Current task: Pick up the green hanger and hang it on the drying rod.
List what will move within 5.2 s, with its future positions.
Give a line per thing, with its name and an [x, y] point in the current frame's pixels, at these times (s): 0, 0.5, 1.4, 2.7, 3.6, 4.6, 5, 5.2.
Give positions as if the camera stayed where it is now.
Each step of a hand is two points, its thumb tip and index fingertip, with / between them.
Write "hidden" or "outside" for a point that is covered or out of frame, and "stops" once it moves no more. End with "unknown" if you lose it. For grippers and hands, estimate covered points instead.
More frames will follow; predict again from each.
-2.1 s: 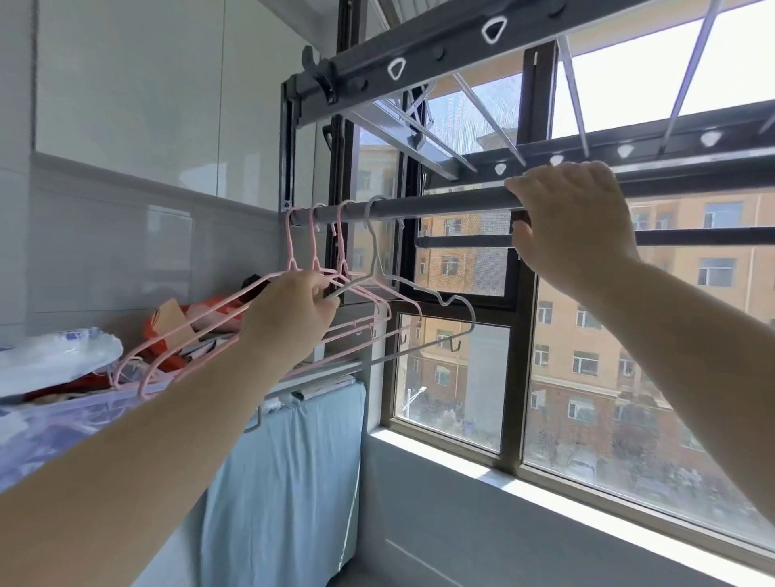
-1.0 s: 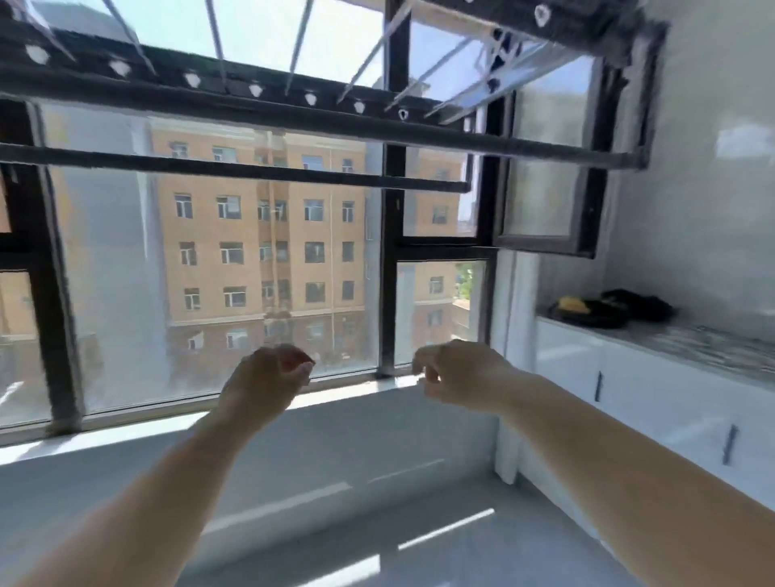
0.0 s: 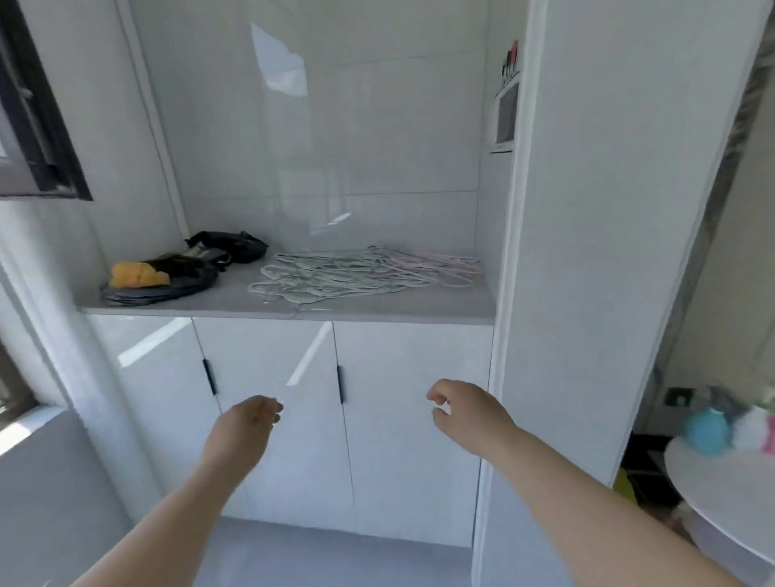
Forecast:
green hanger: hidden hidden [334, 279] [285, 284] [250, 257] [115, 360] hidden hidden
left hand: [267, 403]/[283, 412] [340, 309]/[337, 306] [347, 282]/[329, 294] [268, 291]/[268, 288] [243, 269]/[242, 264] [28, 410]/[65, 391] unknown
right hand: [434, 398]/[423, 386] [426, 306]/[426, 305] [413, 301]/[415, 311] [361, 269]/[355, 270] [355, 272]/[350, 272] [169, 272]/[165, 275] unknown

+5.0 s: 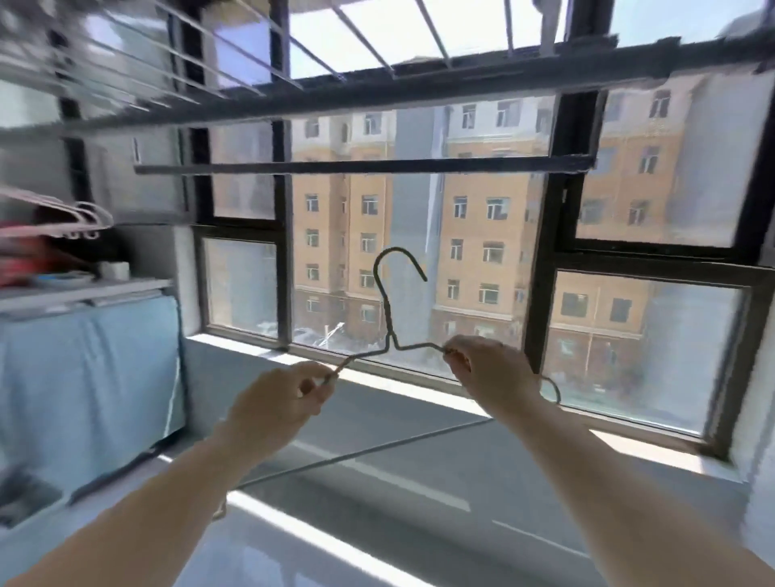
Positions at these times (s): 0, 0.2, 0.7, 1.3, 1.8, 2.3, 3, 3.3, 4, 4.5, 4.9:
green hanger: [387, 397] [221, 377] outside outside outside outside outside outside hidden hidden hidden
left hand: [333, 378]/[342, 374] [152, 355]/[162, 353] outside outside outside outside outside outside [135, 306]/[155, 310] [478, 537]/[489, 571] outside
right hand: [443, 339]/[437, 336] [277, 319]/[276, 319] [66, 227]/[68, 233] outside outside/[2, 118] [7, 141]/outside [49, 182]/[31, 158] [59, 191]/[47, 173] [215, 344]/[242, 339] outside unknown

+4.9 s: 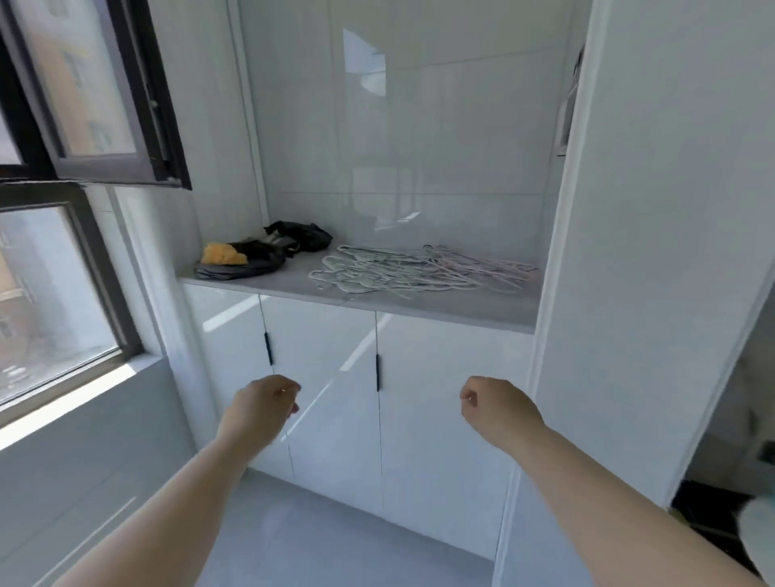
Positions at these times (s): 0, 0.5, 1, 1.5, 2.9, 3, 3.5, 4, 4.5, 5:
green hanger: hidden [402, 270] [408, 261] [397, 261] [330, 259] [323, 260] [280, 272] [243, 262] outside hidden
left hand: [288, 385]/[302, 391] [372, 320]/[383, 321] [403, 290]/[407, 294] [385, 286]/[386, 286] [285, 287]/[298, 288] [279, 287]/[290, 289] [237, 306]/[251, 306] [154, 323]/[183, 318] unknown
right hand: [473, 394]/[462, 396] [461, 312]/[459, 307] [444, 319]/[452, 326] [445, 320]/[451, 326] [408, 263]/[409, 269] [407, 266]/[408, 272] [406, 279]/[408, 275] [327, 252]/[319, 235] outside unknown

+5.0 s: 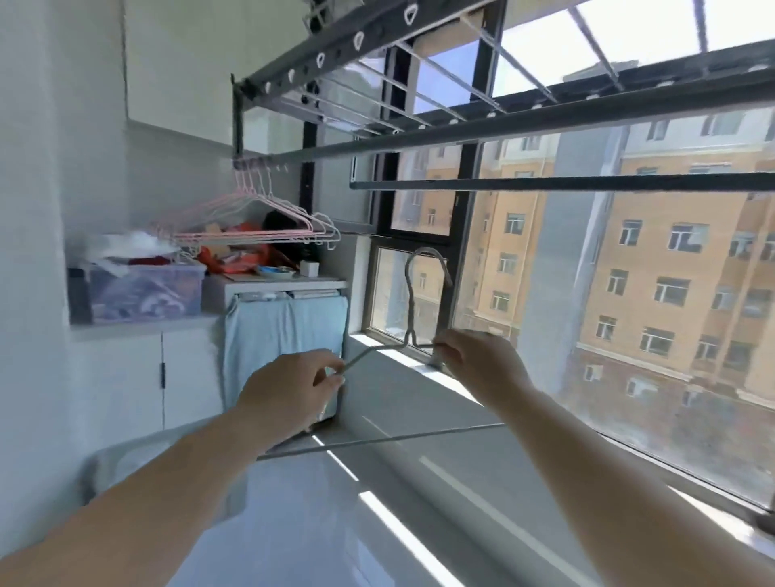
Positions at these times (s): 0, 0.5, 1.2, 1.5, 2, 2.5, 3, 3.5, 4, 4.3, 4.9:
green hanger: [402, 392] [270, 265] [235, 199] [245, 204] [250, 217] [244, 214] [244, 214] hidden hidden hidden hidden
left hand: [343, 364]/[348, 361] [228, 254]/[233, 256] [217, 186]/[224, 195] [228, 194]/[233, 201] [236, 204]/[243, 212] [233, 194]/[237, 192] [265, 226]/[274, 228] [519, 377]/[532, 391] outside unknown
right hand: [436, 337]/[430, 336] [324, 214]/[319, 210] [316, 154]/[316, 140] [314, 156]/[311, 136] [318, 161]/[314, 135] [338, 191]/[329, 170] [359, 219]/[363, 208] outside unknown

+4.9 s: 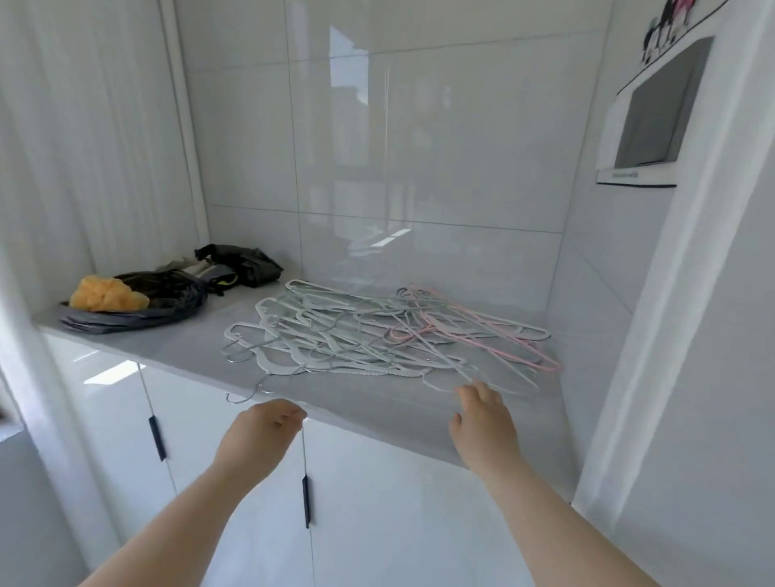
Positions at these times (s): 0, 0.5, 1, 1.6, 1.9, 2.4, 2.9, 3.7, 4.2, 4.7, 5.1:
green hanger: hidden [356, 315] [354, 318] [361, 292] [358, 277] [344, 275] [327, 269] [289, 407] hidden hidden hidden
left hand: [295, 411]/[305, 420] [344, 334]/[346, 332] [331, 325]/[329, 321] [322, 301]/[331, 308] [325, 279]/[332, 278] [300, 284]/[307, 278] [284, 277]/[288, 270] [124, 385]/[162, 385] unknown
right hand: [455, 425]/[459, 396] [440, 399]/[444, 416] [443, 367]/[446, 395] [443, 366]/[442, 407] [443, 367]/[444, 408] [432, 423]/[449, 392] [432, 403]/[448, 391] [257, 330]/[208, 295] outside unknown

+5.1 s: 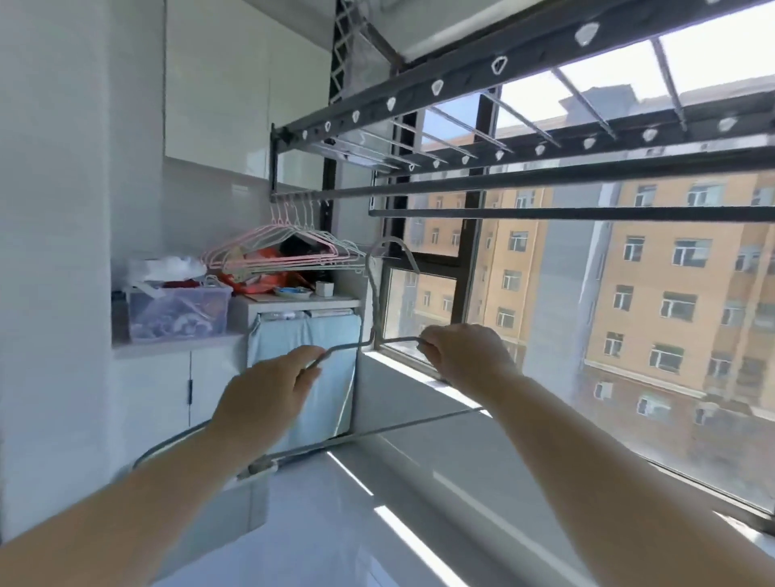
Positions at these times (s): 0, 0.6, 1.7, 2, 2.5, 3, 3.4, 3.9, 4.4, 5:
green hanger: [360, 390] [294, 269] [310, 250] [306, 249] [306, 249] hidden hidden hidden hidden hidden
left hand: [321, 353]/[328, 333] [261, 246]/[266, 237] [299, 237]/[307, 234] [298, 237]/[302, 228] [356, 264]/[365, 261] [625, 400]/[642, 414] outside unknown
right hand: [413, 329]/[418, 332] [367, 194]/[361, 183] [395, 205]/[390, 186] [395, 212]/[388, 189] [443, 269]/[436, 245] outside unknown

